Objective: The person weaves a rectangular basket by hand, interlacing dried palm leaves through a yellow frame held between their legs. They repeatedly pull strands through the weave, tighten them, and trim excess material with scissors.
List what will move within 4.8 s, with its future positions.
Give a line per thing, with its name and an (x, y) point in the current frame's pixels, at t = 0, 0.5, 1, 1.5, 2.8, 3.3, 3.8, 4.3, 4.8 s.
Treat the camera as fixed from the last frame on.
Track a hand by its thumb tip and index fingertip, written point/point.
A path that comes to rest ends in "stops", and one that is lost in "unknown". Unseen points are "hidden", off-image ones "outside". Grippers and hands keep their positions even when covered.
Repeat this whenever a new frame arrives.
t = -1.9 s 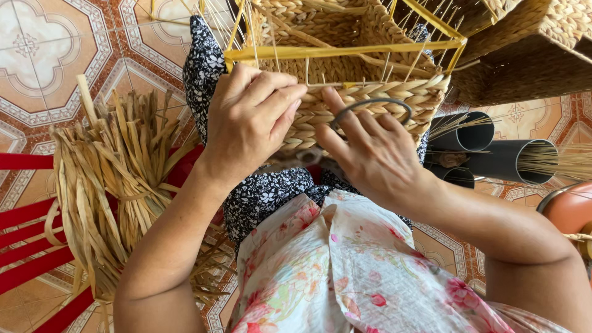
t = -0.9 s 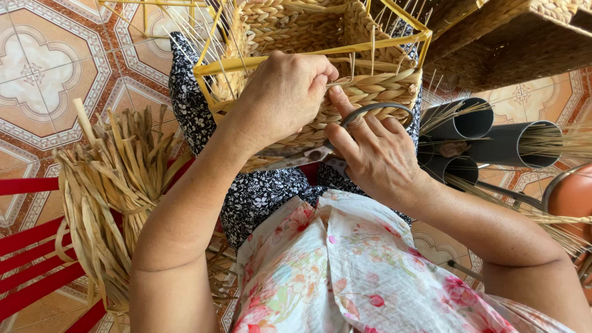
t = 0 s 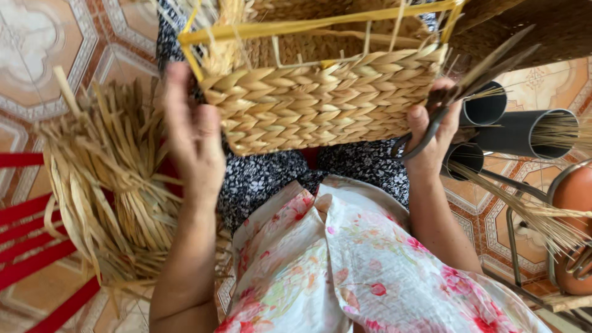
woven basket with yellow frame: (319, 65) (305, 75) (306, 71) (307, 69) (329, 60) (309, 74) (302, 73) (299, 65) (238, 110)
dark metal scissors: (449, 97) (452, 106) (438, 114) (436, 103) (462, 129) (437, 146) (432, 147) (442, 135) (394, 130)
single dried palm leaf strand: hidden hidden hidden hidden hidden hidden (149, 190) (118, 187) (42, 179)
left hand: (206, 104)/(173, 69) (250, 134)/(226, 105) (171, 145)/(161, 132) (107, 189)/(97, 195) (105, 177)/(110, 178) (158, 187)/(158, 190) (139, 182)/(142, 184) unknown
right hand: (414, 110)/(433, 89) (424, 110)/(431, 82) (415, 116)/(432, 87) (412, 105)/(426, 79) (479, 77)/(479, 82) (446, 88)/(452, 80) (440, 92)/(451, 70) (453, 84)/(459, 68) (358, 167)/(371, 119)

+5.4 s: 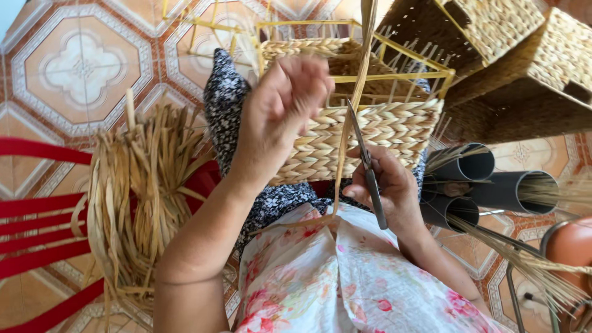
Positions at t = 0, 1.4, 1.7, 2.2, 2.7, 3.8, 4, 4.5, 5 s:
dark metal scissors: (367, 165) (404, 162) (454, 155) (531, 181) (432, 168) (480, 44) (468, 21) (471, 34) (471, 34)
single dried palm leaf strand: (352, 116) (385, 158) (413, 157) (384, 154) (327, 137) (329, 121) (332, 113) (366, 100) (392, 94)
left hand: (323, 93)/(328, 80) (381, 158)/(379, 156) (396, 189)/(392, 178) (339, 149)/(365, 139) (329, 150)/(349, 165) (333, 130)/(345, 133) (335, 123)/(339, 133) (369, 111)/(383, 106) (364, 141)/(370, 137)
right hand: (344, 192)/(353, 153) (387, 185)/(386, 158) (411, 166)/(428, 150) (482, 173)/(507, 160) (418, 186)/(418, 149) (471, 44)/(486, 33) (468, 20)/(494, 1) (493, 39)/(461, 43) (464, 59)/(446, 50)

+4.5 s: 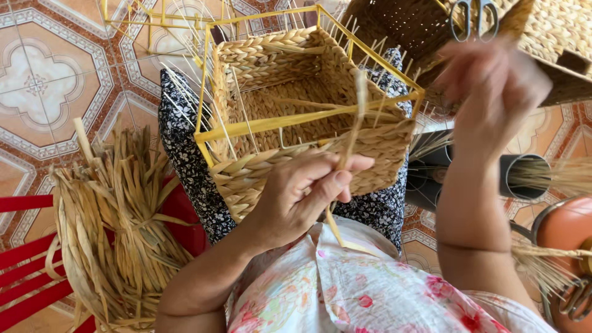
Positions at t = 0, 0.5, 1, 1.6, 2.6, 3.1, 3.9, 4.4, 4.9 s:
woven basket with yellow frame: (303, 116) (303, 116) (303, 116) (303, 116) (303, 116) (303, 116) (319, 116) stops
single dried palm leaf strand: (342, 162) (373, 154) (389, 155) (404, 177) (421, 171) (419, 186) (324, 158) (315, 159) (311, 155)
left hand: (346, 179)/(363, 166) (346, 199)/(353, 190) (344, 223)/(342, 224) (349, 248)/(334, 250) (346, 227)/(345, 233) (330, 241)/(337, 228) (271, 144)/(271, 133) (272, 155)/(263, 165) (290, 172)/(287, 163)
right hand: (492, 75)/(454, 71) (453, 127)/(433, 110) (382, 166)/(369, 165) (460, 128)/(445, 134) (475, 142)/(450, 152) (518, 134)/(509, 130) (350, 160)/(352, 160) (333, 157)/(339, 152) (327, 154)/(330, 148)

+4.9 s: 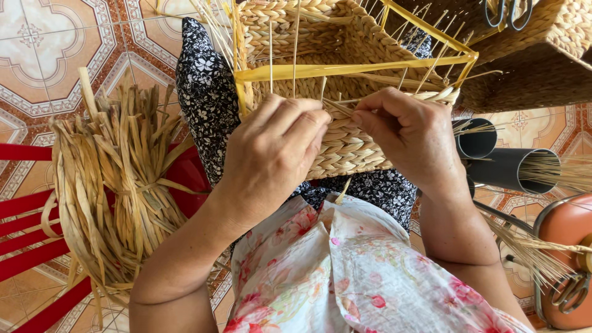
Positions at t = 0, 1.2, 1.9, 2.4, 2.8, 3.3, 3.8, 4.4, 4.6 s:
single dried palm leaf strand: (344, 110) (429, 110) (347, 122) (363, 33) (361, 36) (357, 39) (356, 40) (326, 98) (320, 125)
left hand: (319, 126)/(320, 114) (333, 108)/(327, 102) (324, 110)/(331, 99) (334, 100)/(331, 96) (318, 129)/(334, 108) (320, 128)/(333, 104) (332, 126)/(328, 111) (308, 167)/(297, 167) (291, 209)/(281, 204)
right hand: (359, 112)/(363, 106) (499, 76)/(493, 53) (339, 84)/(351, 73) unknown

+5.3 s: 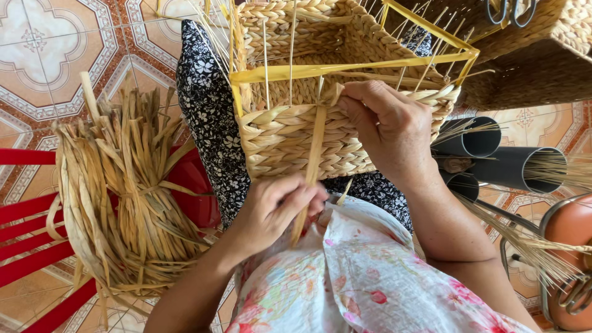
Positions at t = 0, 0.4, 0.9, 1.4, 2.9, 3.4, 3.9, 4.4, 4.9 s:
woven basket with yellow frame: (342, 85) (342, 86) (335, 89) (335, 89) (338, 82) (339, 77) stops
single dried palm leaf strand: (314, 157) (302, 167) (307, 194) (314, 183) (351, 31) (368, 164) (372, 132) (372, 34) (343, 34)
left hand: (311, 188)/(322, 193) (286, 229)/(276, 233) (301, 284)/(287, 275) (291, 153)/(306, 121) (319, 95)/(309, 98) (319, 91)/(310, 95) (316, 94)/(306, 96) (321, 90)/(307, 87) (314, 130)/(320, 109)
right hand: (343, 97)/(346, 92) (342, 97)/(341, 92) (327, 140)/(320, 122) (323, 196)/(321, 188) unknown

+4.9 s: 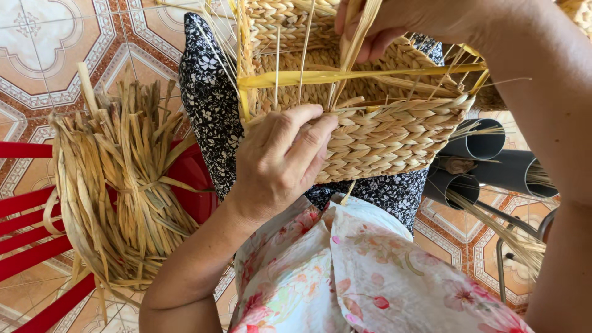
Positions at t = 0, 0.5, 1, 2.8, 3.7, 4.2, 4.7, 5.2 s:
single dried palm leaf strand: (357, 39) (357, 44) (358, 44) (337, 57) (336, 223) (358, 222) (362, 42) (414, 57)
left hand: (323, 137)/(331, 117) (326, 136)/(337, 117) (326, 142)/(338, 122) (328, 111)/(321, 102) (324, 107)/(315, 101) (321, 105)/(314, 101) (334, 108)/(317, 103) (333, 103)/(319, 104)
right hand: (349, 29)/(345, 32) (331, 54)/(335, 60) (328, 74)/(327, 78) unknown

